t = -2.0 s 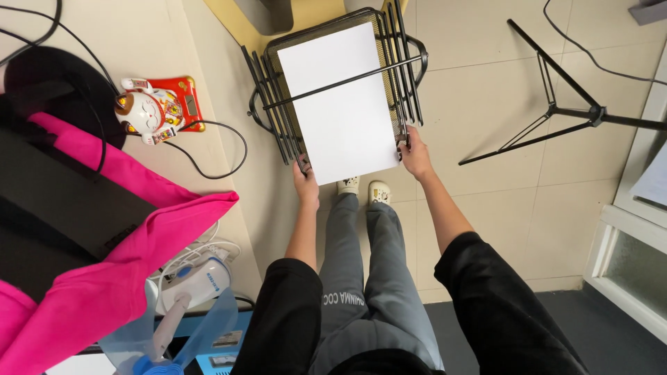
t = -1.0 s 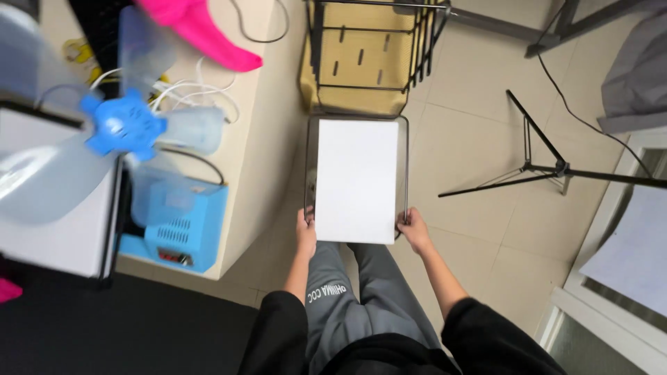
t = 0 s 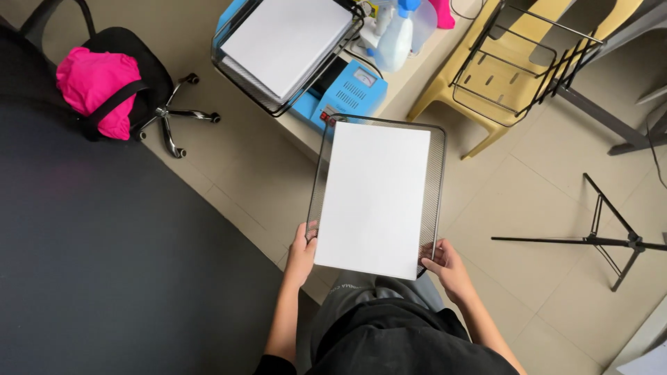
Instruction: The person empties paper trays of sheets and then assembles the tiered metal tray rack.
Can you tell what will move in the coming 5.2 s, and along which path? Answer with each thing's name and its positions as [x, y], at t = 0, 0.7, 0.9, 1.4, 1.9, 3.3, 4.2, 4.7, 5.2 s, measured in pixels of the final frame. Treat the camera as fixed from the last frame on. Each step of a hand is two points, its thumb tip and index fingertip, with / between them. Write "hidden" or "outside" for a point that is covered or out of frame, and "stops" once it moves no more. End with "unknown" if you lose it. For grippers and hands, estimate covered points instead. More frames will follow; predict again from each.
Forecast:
black mesh tray with white paper: [374, 198] [292, 104] [289, 77] [291, 20] [293, 6] [294, 60] stops
black metal tray rack frame: [523, 65] [523, 65] [523, 65] [523, 65] [523, 65] [523, 65] [523, 65] [523, 65] [537, 79]
left hand: [315, 239]/[315, 223] [245, 156]/[244, 145] [240, 119]/[241, 109] [240, 41]/[245, 32] [241, 17]/[241, 14] [438, 146]/[444, 148] [478, 109]/[480, 111] [486, 74]/[479, 62] [490, 63]/[485, 52]
right hand: [424, 261]/[428, 252] [349, 153]/[353, 144] [338, 128]/[342, 120] [310, 83]/[317, 79] [303, 72]/[314, 78] [446, 171]/[452, 169] [519, 137]/[517, 136] [535, 63]/[536, 52] [514, 60]/[515, 56]

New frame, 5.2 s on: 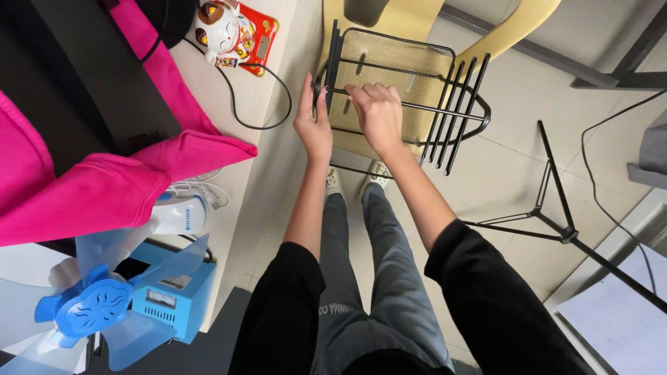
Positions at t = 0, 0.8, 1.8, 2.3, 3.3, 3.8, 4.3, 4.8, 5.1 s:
empty black mesh tray: [388, 102] [388, 102] [403, 98] [405, 94] [400, 101] [399, 104] [402, 106] stops
black metal tray rack frame: [401, 106] [404, 108] [435, 89] stops
left hand: [321, 93]/[308, 75] [327, 101]/[319, 82] [339, 146]/[331, 137] [348, 132]/[347, 129] [349, 138]/[346, 126] [344, 132]/[340, 123] [349, 139]/[344, 124] [329, 147]/[332, 143] [336, 75]/[332, 61]
right hand: [349, 99]/[348, 90] [351, 101]/[352, 96] [435, 168]/[433, 166] [445, 146]/[458, 138] [440, 148]/[445, 140] [444, 148]/[446, 142] [442, 154]/[459, 138] [438, 179]/[454, 166] [388, 157]/[383, 144]

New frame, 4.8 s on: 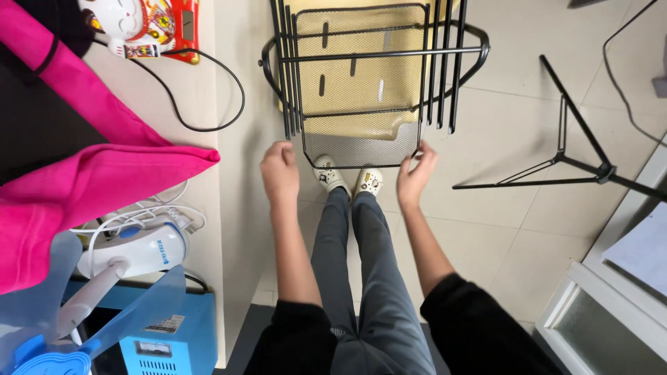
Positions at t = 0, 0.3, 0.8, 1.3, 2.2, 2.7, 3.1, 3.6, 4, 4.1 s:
small black screw: hidden hidden [247, 76] [191, 101] [180, 69] stops
left hand: [284, 150]/[287, 145] [261, 73]/[254, 58] [236, 71]/[240, 66] [191, 100]/[189, 90] [286, 127]/[288, 119] [316, 133]/[309, 128] [314, 127]/[312, 125] [314, 132]/[310, 120] [314, 129]/[312, 125] [312, 129]/[311, 126]
right hand: [408, 157]/[421, 140] [337, 147]/[326, 135] [261, 82]/[248, 52] [224, 116]/[202, 97] [335, 133]/[329, 127] [410, 122]/[426, 111] [415, 118]/[418, 108] [415, 122]/[416, 124] [417, 118]/[419, 113] [418, 117]/[417, 116]

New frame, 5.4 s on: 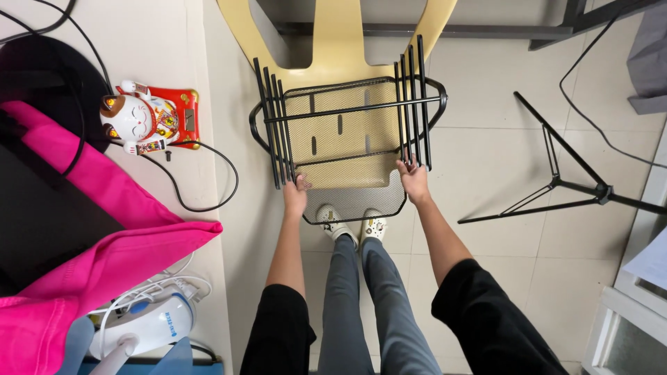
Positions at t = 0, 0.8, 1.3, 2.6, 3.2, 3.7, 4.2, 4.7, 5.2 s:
empty black mesh tray: [346, 149] [343, 150] [338, 161] [342, 161] [343, 164] stops
left hand: [299, 174]/[294, 168] [292, 167]/[293, 167] [292, 176]/[295, 173] [296, 177]/[300, 176] [296, 172]/[293, 164] [300, 173]/[296, 166] [295, 168]/[283, 156] stops
right hand: [398, 161]/[403, 151] [393, 155]/[396, 156] [389, 167]/[388, 162] [392, 162]/[394, 166] [393, 156]/[398, 149] [388, 158]/[398, 143] [389, 149]/[398, 137] [391, 156]/[389, 142] [391, 146]/[399, 133]

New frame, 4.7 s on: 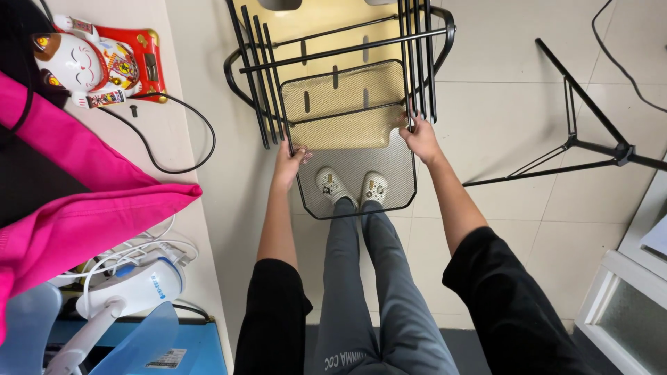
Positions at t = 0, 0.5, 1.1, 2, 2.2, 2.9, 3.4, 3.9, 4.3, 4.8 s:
empty black mesh tray: [349, 140] [350, 141] [350, 147] [351, 163] [352, 162] [350, 176] [350, 177] [348, 194] [351, 195] [353, 234]
left hand: [303, 147]/[293, 129] [297, 136]/[289, 127] [304, 144]/[296, 132] [303, 150]/[294, 128] [306, 145]/[298, 133] [302, 154]/[294, 131] [303, 147]/[293, 133] [297, 161]/[286, 132] [301, 159]/[298, 151] [273, 213]/[270, 195]
right hand: [400, 130]/[399, 114] [400, 118]/[410, 105] [397, 126]/[405, 125] [400, 133]/[400, 125] [400, 131]/[403, 130] [398, 143]/[398, 126] [395, 140]/[396, 143] [396, 155]/[396, 131] [398, 152]/[398, 145] [418, 190]/[402, 193]

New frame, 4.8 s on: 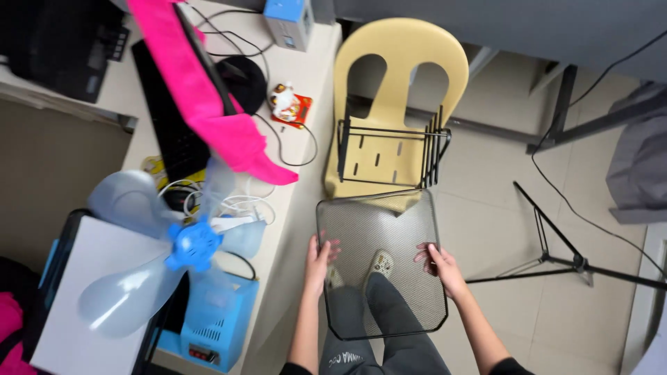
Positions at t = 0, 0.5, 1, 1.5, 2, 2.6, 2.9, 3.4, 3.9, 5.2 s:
empty black mesh tray: [381, 265] [330, 308] outside [66, 352] [105, 270] [51, 322] stops
black metal tray rack frame: [391, 151] [391, 151] [391, 151] [391, 151] [391, 151] [391, 151] [391, 151] [391, 151] [391, 151] [381, 172]
left hand: [326, 241]/[325, 232] [238, 339]/[227, 302] outside outside [83, 309]/[69, 308] outside/[100, 368] [199, 362]/[209, 347] [315, 235]/[322, 231] [325, 181]/[316, 169] [315, 173]/[312, 165]
right hand: [431, 246]/[419, 249] [433, 289]/[411, 275] outside/[189, 362] [110, 346]/[123, 318] [138, 287]/[160, 257] outside/[111, 351] [216, 350]/[207, 326] [352, 257]/[345, 245] [338, 168]/[338, 155] [323, 166]/[327, 163]

